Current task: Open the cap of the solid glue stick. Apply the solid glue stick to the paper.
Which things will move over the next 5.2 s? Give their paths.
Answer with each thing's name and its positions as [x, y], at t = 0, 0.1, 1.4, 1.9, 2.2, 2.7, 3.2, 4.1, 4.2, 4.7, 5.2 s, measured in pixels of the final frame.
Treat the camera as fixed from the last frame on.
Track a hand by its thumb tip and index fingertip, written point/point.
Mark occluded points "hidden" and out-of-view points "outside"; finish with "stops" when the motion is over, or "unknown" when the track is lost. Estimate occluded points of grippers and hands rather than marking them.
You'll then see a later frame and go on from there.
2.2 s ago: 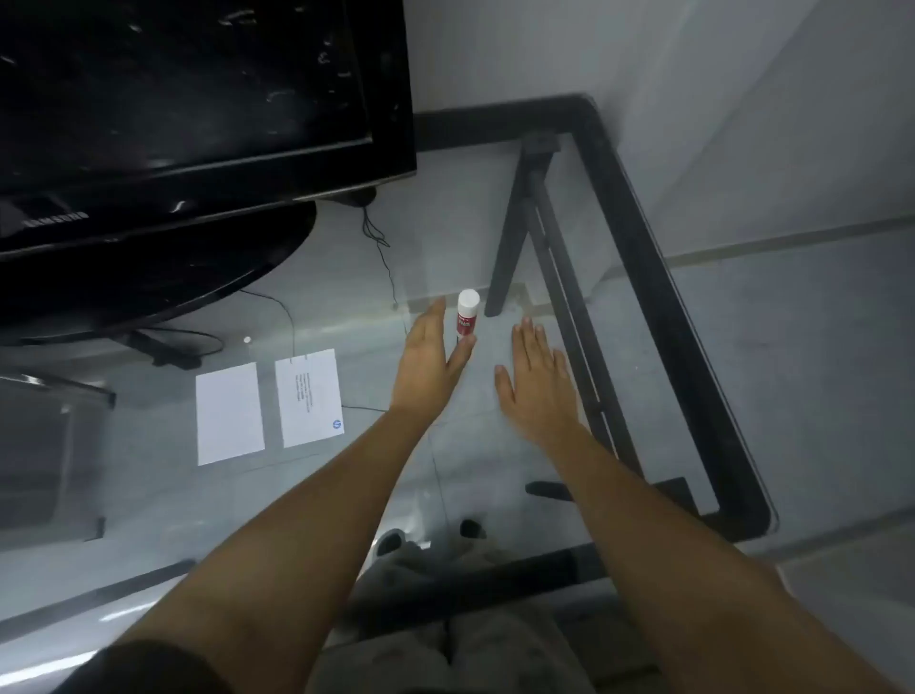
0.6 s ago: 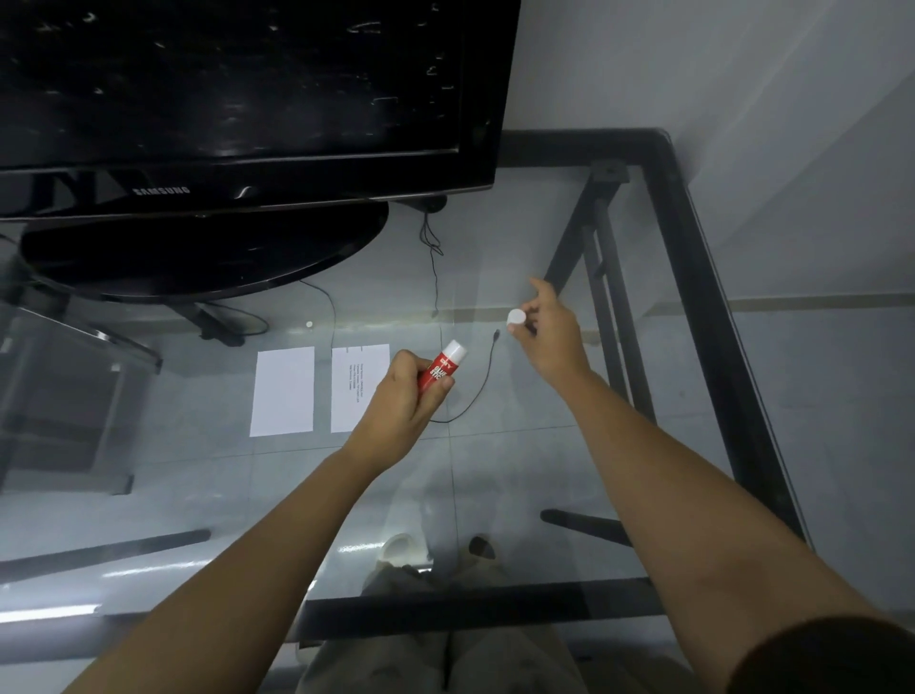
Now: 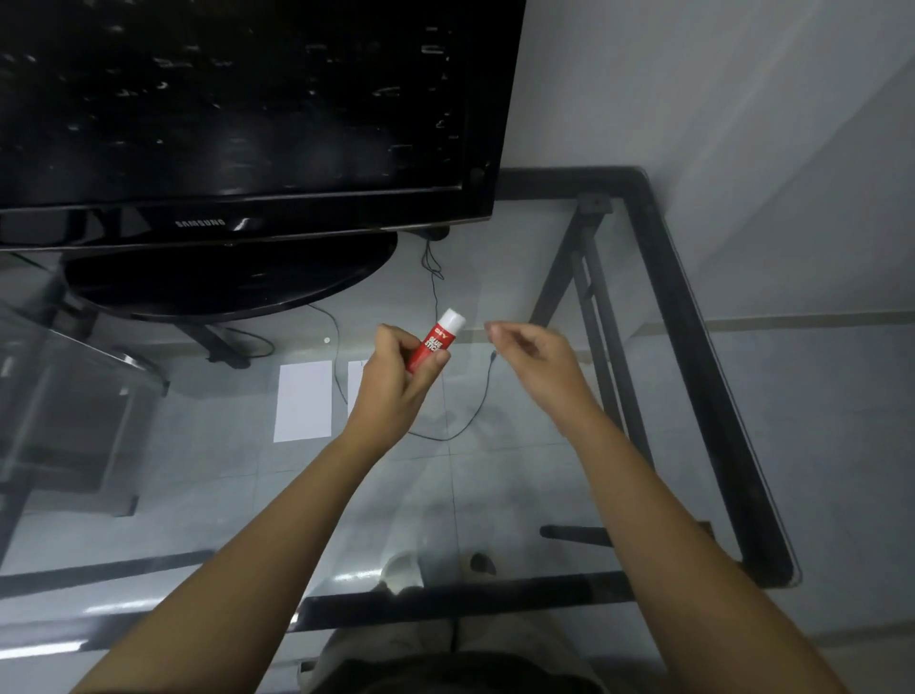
red and white glue stick: [433, 342] [434, 337] [458, 320] [454, 314] [456, 317] [459, 317] [455, 310] [269, 373] [287, 379] [376, 392] [379, 401]
white paper with printed text on one side: [355, 386] [355, 386] [355, 386] [355, 386] [355, 386] [355, 386] [355, 386] [367, 398] [378, 400] [432, 426] [433, 417]
left hand: [441, 351]/[414, 353] [442, 345]/[416, 348] [409, 331]/[429, 340] [392, 325]/[412, 330] [418, 345]/[390, 310] [419, 344]/[424, 336] [436, 353]/[420, 315] [257, 407]/[248, 391] [272, 410]/[264, 396] [353, 389]/[362, 382] [388, 392]/[380, 394]
right hand: [487, 328]/[479, 326] [475, 325]/[465, 325] [465, 308]/[454, 313] [465, 300]/[451, 308] [465, 306]/[453, 313] [468, 307]/[455, 311] [463, 303]/[456, 301] [379, 420]/[384, 376] [391, 425]/[397, 382] [449, 447]/[448, 404] [445, 444]/[449, 394]

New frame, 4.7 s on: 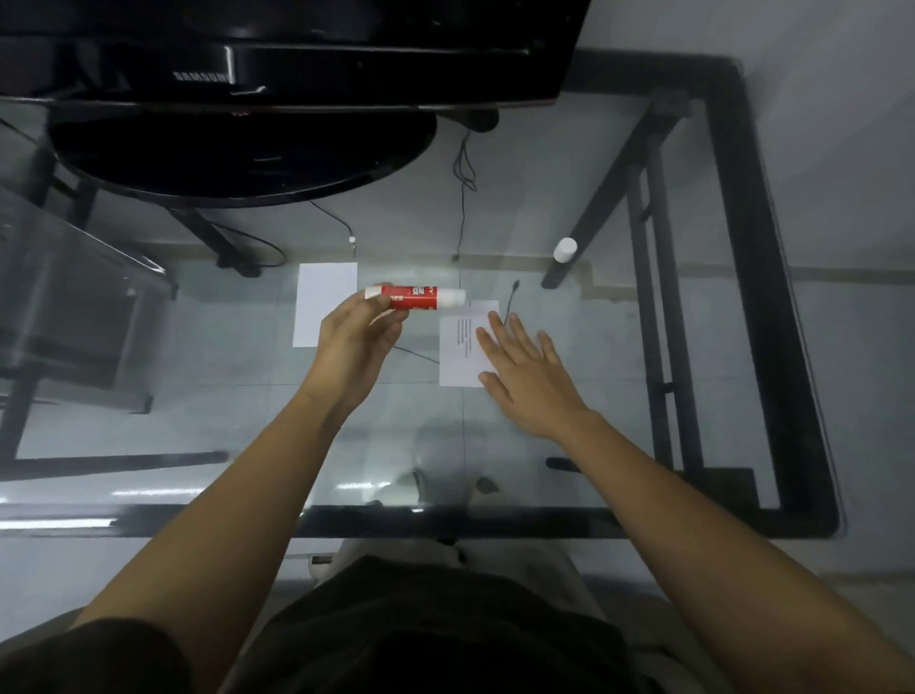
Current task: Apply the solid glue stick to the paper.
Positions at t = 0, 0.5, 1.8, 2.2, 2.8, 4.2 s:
red and white glue stick: [412, 298] [414, 309] [440, 342] [445, 270] [456, 274] [473, 286]
left hand: [385, 292]/[396, 284] [425, 299]/[415, 302] [456, 362]/[452, 343] [462, 297]/[454, 283] [468, 295]/[459, 282] [482, 306]/[473, 291]
right hand: [484, 368]/[486, 322] [480, 364]/[487, 310] [478, 364]/[493, 302] [477, 365]/[492, 303] [478, 363]/[494, 302] [476, 364]/[521, 297]

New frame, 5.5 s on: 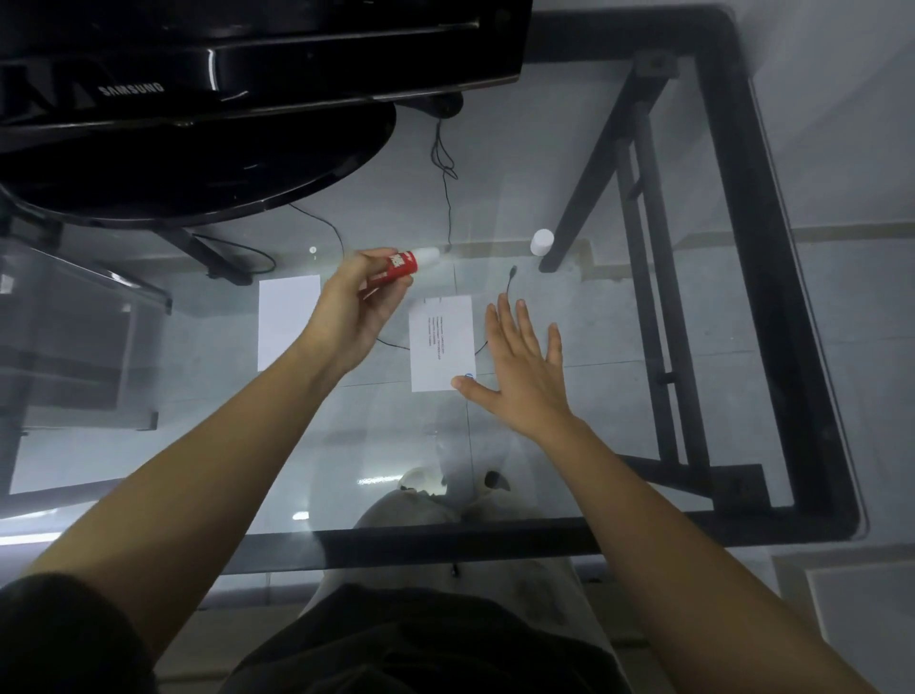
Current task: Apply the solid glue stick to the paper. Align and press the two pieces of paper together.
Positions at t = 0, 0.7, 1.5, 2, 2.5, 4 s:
red and white glue stick: [396, 268] [491, 215] stops
white paper with printed text on one side: [442, 343] [442, 343] [442, 343] [492, 324] [518, 323] [509, 335]
blank white paper: [287, 319] [287, 319] [281, 326] [399, 334] [437, 335] [450, 347]
left hand: [390, 262]/[397, 261] [498, 239]/[492, 205] [287, 337]/[288, 306] [405, 357]/[400, 321] [440, 355]/[431, 318] [426, 317]/[419, 307]
right hand: [453, 374]/[492, 301] [453, 373]/[493, 299] [457, 373]/[492, 324] [508, 352]/[537, 314] [521, 349]/[563, 312] [520, 367]/[525, 335]

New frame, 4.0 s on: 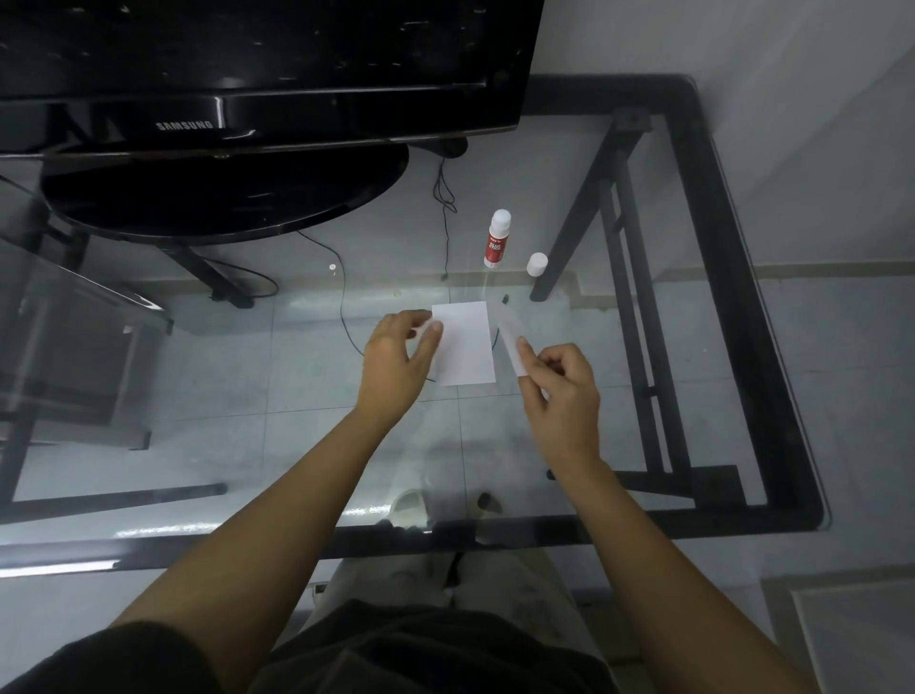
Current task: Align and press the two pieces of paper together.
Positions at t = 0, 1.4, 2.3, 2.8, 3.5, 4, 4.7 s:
white paper with printed text on one side: [510, 341] [464, 340] stops
blank white paper: [463, 343] [461, 321] hidden hidden hidden hidden hidden
left hand: [438, 323]/[430, 316] [434, 319]/[435, 331] [434, 319]/[435, 330] [438, 320]/[431, 332] [437, 314]/[417, 306] [422, 425]/[447, 381] [449, 356]/[440, 314]
right hand: [521, 369]/[525, 340] [487, 315]/[490, 309] [489, 314]/[492, 312] [486, 313]/[495, 308] [474, 350]/[473, 307] [474, 350]/[474, 308] [482, 349]/[491, 299]

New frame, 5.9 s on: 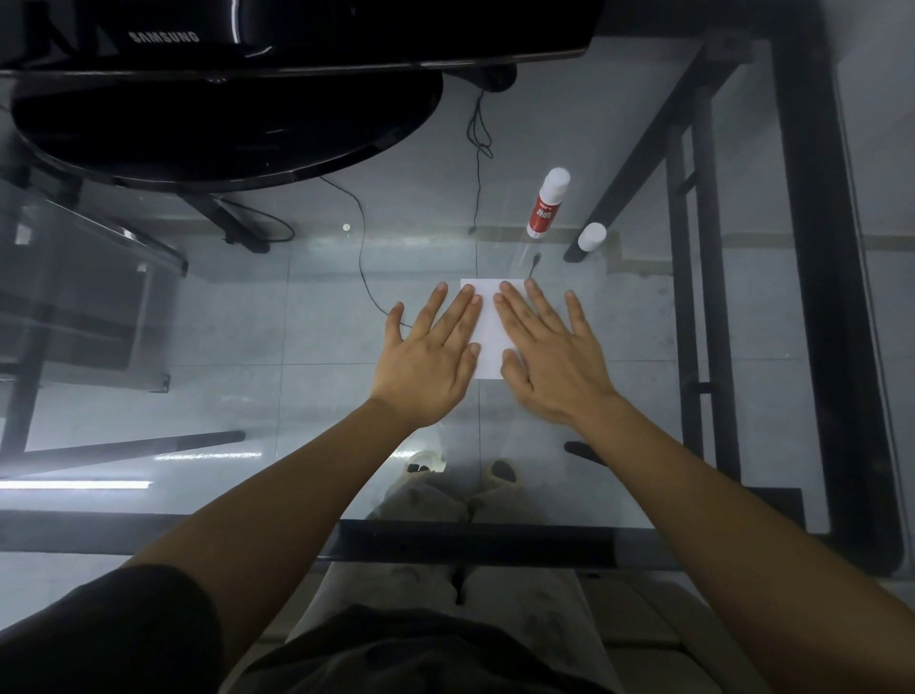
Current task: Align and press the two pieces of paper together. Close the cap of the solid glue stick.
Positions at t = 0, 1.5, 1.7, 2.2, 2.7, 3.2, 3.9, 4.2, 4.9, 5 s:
red and white glue stick: [545, 209] [545, 209] [545, 209] [545, 209] [545, 209] [545, 209] [545, 209] [545, 209] [544, 198] [545, 181]
left hand: [478, 343]/[470, 293] [476, 345]/[470, 294] [476, 343]/[469, 292] [465, 399]/[493, 354] [460, 323]/[470, 280] [492, 318]/[499, 275] [480, 342]/[461, 288] [474, 312]/[442, 256] [560, 216]/[536, 197] [557, 198]/[539, 180]
right hand: [507, 347]/[507, 288] [516, 357]/[530, 303] [517, 345]/[524, 290] [519, 346]/[523, 292] [519, 346]/[523, 292] [517, 345]/[523, 290] [517, 344]/[529, 289] [536, 333]/[559, 276] [578, 324]/[608, 276] [585, 315]/[612, 266]

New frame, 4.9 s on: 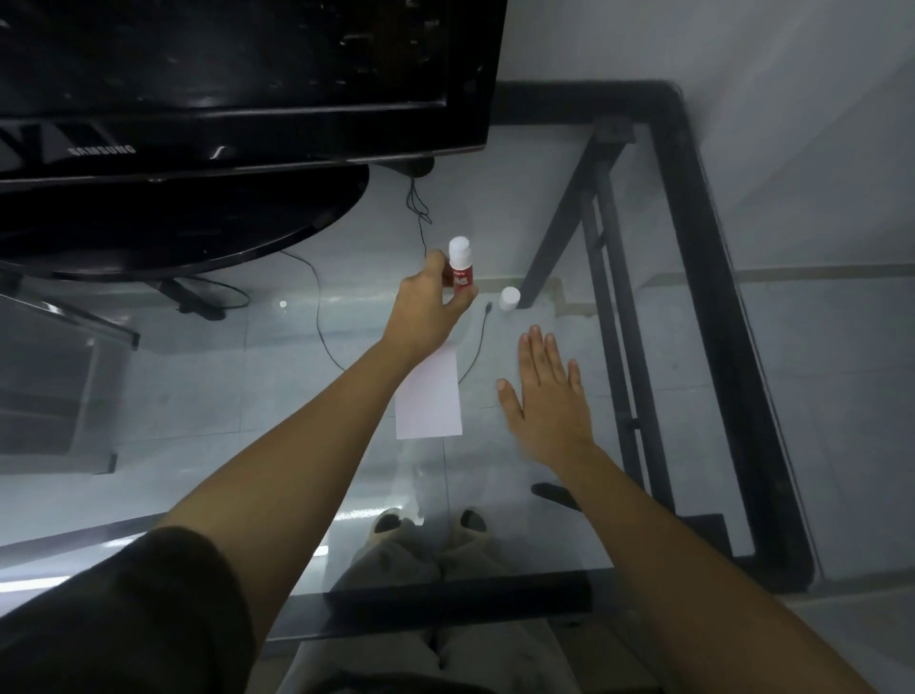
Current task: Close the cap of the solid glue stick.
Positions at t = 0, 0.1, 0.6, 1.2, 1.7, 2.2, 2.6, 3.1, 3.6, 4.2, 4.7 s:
red and white glue stick: [460, 270] [456, 259] [403, 164] [411, 145] [433, 69] [417, 51] [418, 58] [423, 77] [443, 128] [413, 114] [415, 129]
left hand: [474, 286]/[453, 270] [466, 273]/[451, 257] [402, 197]/[361, 203] [331, 150]/[403, 182] [323, 86]/[386, 173] [322, 78]/[386, 188] [353, 100]/[392, 148] [355, 121]/[381, 158] [437, 198]/[395, 142] [399, 178]/[373, 154] [401, 185]/[374, 165]
right hand: [504, 379]/[528, 334] [509, 371]/[529, 325] [446, 140]/[438, 155] [437, 44]/[405, 81] outside/[426, 42] outside/[410, 12] outside/[423, 32] outside/[434, 35] [483, 66]/[459, 97] [509, 295]/[515, 256] [503, 286]/[507, 270]

